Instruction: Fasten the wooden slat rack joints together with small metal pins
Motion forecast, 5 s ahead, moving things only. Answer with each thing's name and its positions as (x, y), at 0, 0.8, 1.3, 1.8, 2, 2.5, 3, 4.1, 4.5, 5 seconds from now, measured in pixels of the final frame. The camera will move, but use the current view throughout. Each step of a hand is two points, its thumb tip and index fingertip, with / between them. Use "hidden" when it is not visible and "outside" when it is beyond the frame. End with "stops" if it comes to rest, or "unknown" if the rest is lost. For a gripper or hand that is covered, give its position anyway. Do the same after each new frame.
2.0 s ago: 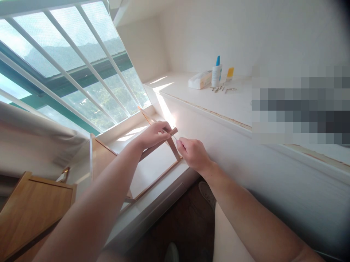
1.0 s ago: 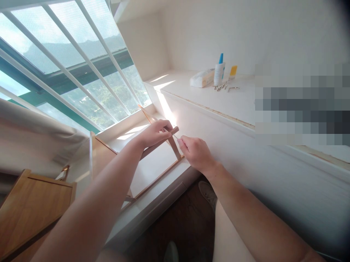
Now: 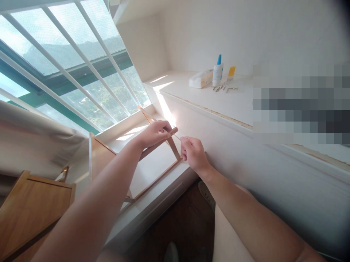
right hand: (182, 138)/(187, 151) (181, 139)/(188, 150) (179, 139)/(186, 150) (181, 139)/(186, 153) (181, 139)/(185, 154) (178, 141)/(184, 152) (177, 143)/(181, 152) (183, 137)/(186, 150) stops

